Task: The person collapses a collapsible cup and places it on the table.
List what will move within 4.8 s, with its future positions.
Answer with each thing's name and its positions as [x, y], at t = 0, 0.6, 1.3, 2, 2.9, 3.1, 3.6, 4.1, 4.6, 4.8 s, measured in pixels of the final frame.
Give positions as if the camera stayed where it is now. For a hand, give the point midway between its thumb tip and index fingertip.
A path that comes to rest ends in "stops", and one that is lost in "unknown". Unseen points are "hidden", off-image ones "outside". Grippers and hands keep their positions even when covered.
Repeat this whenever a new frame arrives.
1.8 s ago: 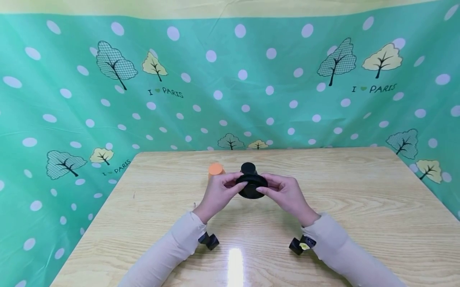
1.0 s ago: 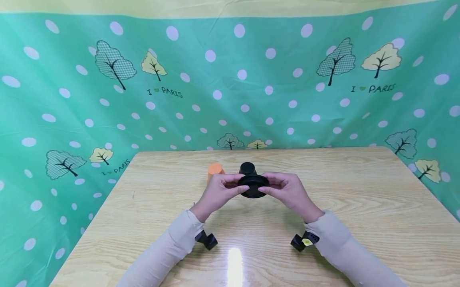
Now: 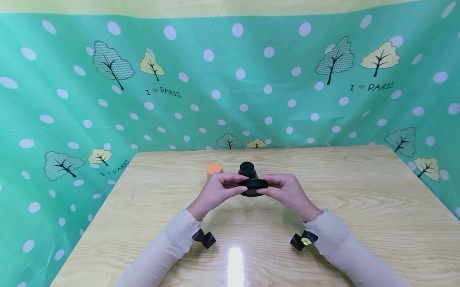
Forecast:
black collapsible cup: [254, 185] [253, 186] [253, 186] [255, 178] [252, 179] [253, 180] [259, 181] [274, 171] [283, 170] [284, 171]
left hand: [246, 185] [246, 187] [247, 188] [243, 176] [245, 179] [245, 179] [249, 179] [245, 170] stops
right hand: [255, 187] [255, 188] [256, 181] [258, 176] [256, 179] [256, 180] [260, 182] [274, 171] [283, 169] [285, 170]

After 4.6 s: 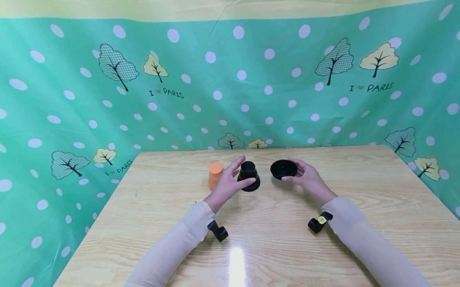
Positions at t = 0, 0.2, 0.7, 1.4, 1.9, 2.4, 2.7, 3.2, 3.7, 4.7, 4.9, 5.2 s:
left hand: [248, 167] [247, 167] [247, 166] [248, 168] [247, 169] [247, 170] [248, 169] [249, 168] [247, 166] [250, 173] [252, 176] [251, 177]
right hand: [284, 168] [285, 169] [285, 173] [286, 176] [287, 176] [287, 176] [287, 176] [287, 174] [284, 170] [262, 174] stops

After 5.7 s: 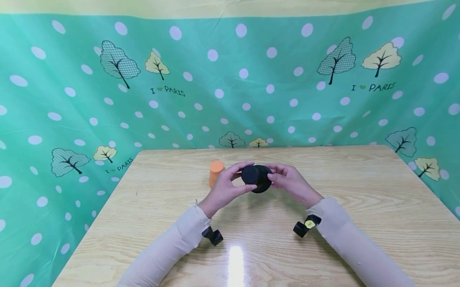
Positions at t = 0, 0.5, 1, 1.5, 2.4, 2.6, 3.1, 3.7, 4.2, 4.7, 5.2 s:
black collapsible cup: [256, 178] [258, 181] [256, 191] [257, 195] [258, 192] [257, 192] [254, 190] [254, 191] [254, 191] [255, 188] [258, 185]
left hand: [253, 175] [250, 173] [247, 173] [250, 186] [248, 185] [247, 186] [245, 184] [245, 185] [244, 183] [246, 181] [247, 178]
right hand: [264, 172] [265, 175] [263, 180] [263, 184] [260, 183] [258, 183] [256, 180] [256, 182] [256, 181] [258, 178] [261, 174]

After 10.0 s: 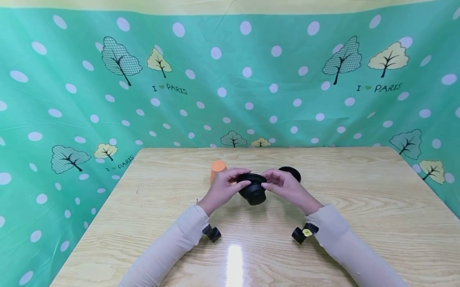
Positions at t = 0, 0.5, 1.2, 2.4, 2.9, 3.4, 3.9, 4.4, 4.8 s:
left hand: [249, 178] [253, 184] [249, 178] [249, 180] [251, 187] [249, 191] [248, 191] [249, 188] [248, 179]
right hand: [259, 183] [254, 191] [258, 185] [258, 183] [258, 183] [255, 185] [255, 188] [256, 188] [260, 181]

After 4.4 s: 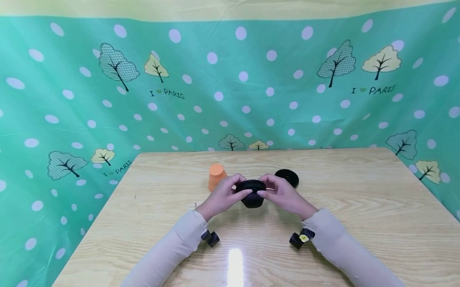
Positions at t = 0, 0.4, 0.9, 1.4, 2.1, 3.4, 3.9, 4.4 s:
black collapsible cup: [252, 193] [255, 187] [255, 187] [253, 187] [251, 195] [252, 193] [253, 203] [251, 198]

